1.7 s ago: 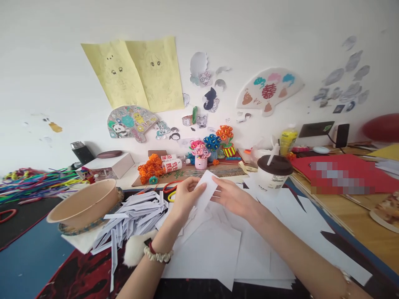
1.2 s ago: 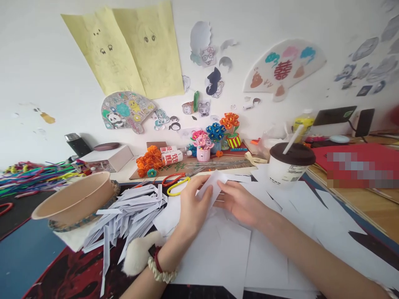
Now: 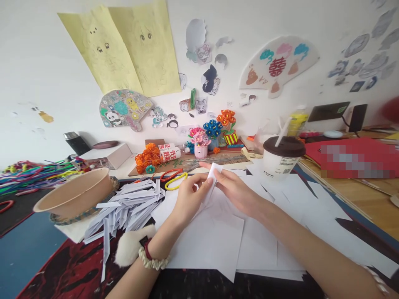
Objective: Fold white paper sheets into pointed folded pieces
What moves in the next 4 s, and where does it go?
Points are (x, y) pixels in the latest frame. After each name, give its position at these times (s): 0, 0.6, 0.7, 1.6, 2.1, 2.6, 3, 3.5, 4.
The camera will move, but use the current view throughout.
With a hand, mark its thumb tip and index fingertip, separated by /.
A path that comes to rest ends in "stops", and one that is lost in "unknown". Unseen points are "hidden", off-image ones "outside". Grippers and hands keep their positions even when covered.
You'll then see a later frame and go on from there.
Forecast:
small folded white paper: (211, 182) (210, 180) (210, 180) (210, 181) (211, 181) (216, 184) (217, 183) (219, 179) (211, 195)
left hand: (212, 176)/(215, 181) (214, 178)/(213, 186) (213, 179)/(213, 186) (213, 180)/(214, 186) (214, 179)/(212, 189) (223, 188)/(215, 199) (221, 188)/(217, 200) (217, 186)/(215, 198) (216, 181)/(210, 194)
right hand: (214, 168)/(201, 163) (212, 171)/(212, 175) (212, 171)/(213, 176) (212, 172)/(212, 177) (212, 172)/(214, 179) (216, 169)/(223, 179) (219, 167)/(226, 175) (225, 164)/(230, 172) (212, 178)/(216, 184)

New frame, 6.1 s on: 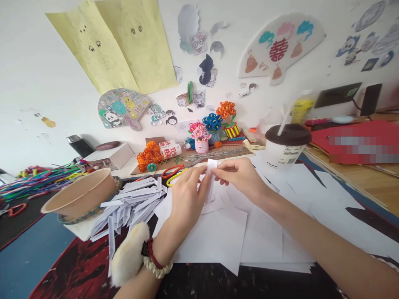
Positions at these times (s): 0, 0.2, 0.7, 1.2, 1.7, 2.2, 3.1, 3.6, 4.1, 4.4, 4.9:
small folded white paper: (211, 181) (212, 178) (209, 180) (210, 193) (212, 191) (216, 191) (216, 191) (222, 194) stops
left hand: (208, 174)/(209, 170) (215, 176)/(214, 167) (206, 170)/(209, 168) (207, 173)/(207, 175) (203, 176)/(211, 171) (210, 174)/(210, 176) (209, 172)/(206, 179) stops
right hand: (210, 170)/(213, 178) (210, 171)/(211, 172) (214, 168)/(215, 173) (209, 179)/(212, 185) (212, 167)/(210, 180) (210, 169)/(216, 181) (208, 179)/(205, 180) (209, 180)/(208, 187) (210, 189)/(216, 194) (213, 187)/(215, 191) (211, 187)/(213, 190)

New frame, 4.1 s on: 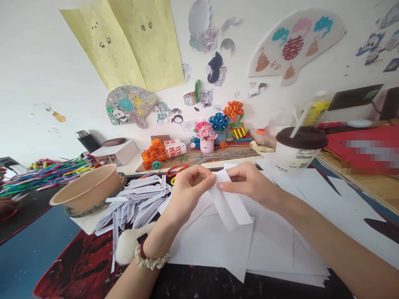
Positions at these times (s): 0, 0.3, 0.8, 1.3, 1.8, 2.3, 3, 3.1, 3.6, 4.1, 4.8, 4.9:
small folded white paper: (229, 199) (233, 198) (230, 199) (233, 198) (239, 198) (218, 162) (220, 156) (220, 156) (222, 156) (226, 162) (220, 156) (220, 156)
left hand: (218, 176)/(214, 182) (218, 174)/(215, 183) (217, 175)/(213, 182) (216, 173)/(210, 190) (217, 176)/(210, 195) (202, 163)/(197, 167) (221, 175)/(216, 183) (221, 175)/(217, 183) (219, 173)/(216, 178) (220, 183)/(225, 186) (220, 174)/(213, 175) (221, 174)/(215, 179)
right hand: (217, 190)/(224, 196) (220, 188)/(223, 193) (218, 189)/(220, 191) (219, 184)/(218, 189) (220, 185)/(219, 189) (240, 142)/(226, 151) (217, 170)/(221, 180) (218, 170)/(219, 179) (219, 172)/(222, 178) (225, 175)/(234, 183) (220, 177)/(222, 181) (220, 177)/(223, 183)

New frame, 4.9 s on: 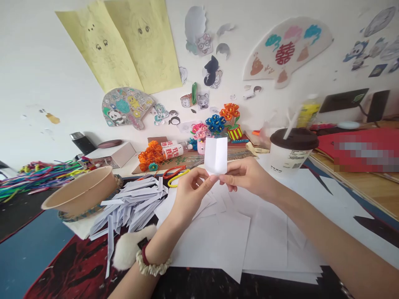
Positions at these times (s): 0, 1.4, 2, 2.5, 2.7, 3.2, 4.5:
left hand: (217, 175)/(211, 180) (217, 176)/(212, 187) (215, 175)/(213, 187) (214, 173)/(212, 188) (219, 177)/(215, 189) (220, 177)/(219, 188) (211, 175)/(211, 188)

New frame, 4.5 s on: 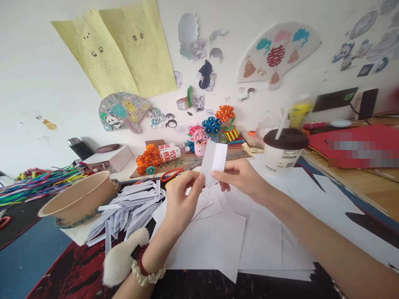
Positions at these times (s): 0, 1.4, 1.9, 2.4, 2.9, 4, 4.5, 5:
small folded white paper: (213, 163) (213, 192) (213, 195) (212, 194) (214, 197) (233, 223) (233, 223) (239, 229)
left hand: (205, 177)/(206, 190) (199, 184)/(210, 176) (204, 183)/(211, 177) (202, 184)/(212, 177) (204, 186)/(212, 179) (213, 193)/(209, 204) (216, 203)/(204, 226) (212, 217)/(208, 227)
right hand: (211, 173)/(213, 181) (210, 170)/(220, 185) (208, 174)/(210, 182) (207, 174)/(218, 189) (209, 175)/(213, 186) (211, 191)/(211, 190) (221, 210)/(223, 207) (214, 209)/(222, 211)

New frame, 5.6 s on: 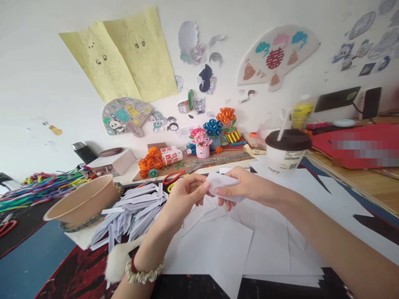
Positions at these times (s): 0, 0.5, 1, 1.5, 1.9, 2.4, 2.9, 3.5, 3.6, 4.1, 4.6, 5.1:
small folded white paper: (224, 186) (225, 187) (223, 187) (223, 187) (225, 187) (224, 187) (223, 186) (225, 185) (225, 185) (225, 186) (225, 196) (224, 204)
left hand: (213, 181)/(212, 186) (218, 188)/(210, 192) (217, 185)/(209, 193) (217, 187)/(210, 193) (210, 181)/(209, 189) (212, 182)/(211, 190) (214, 186)/(211, 190) (206, 176)/(208, 189) (205, 174)/(208, 188) (209, 179)/(207, 186) (209, 183)/(209, 191) (211, 184)/(211, 195)
right hand: (214, 192)/(213, 194) (214, 196)/(216, 199) (215, 196)/(215, 199) (212, 193)/(214, 199) (213, 195)/(214, 200) (213, 193)/(214, 199) (213, 194)/(216, 198) (215, 194)/(215, 198) (214, 193)/(215, 197) (214, 192)/(214, 197) (212, 189)/(233, 192) (212, 192)/(229, 195)

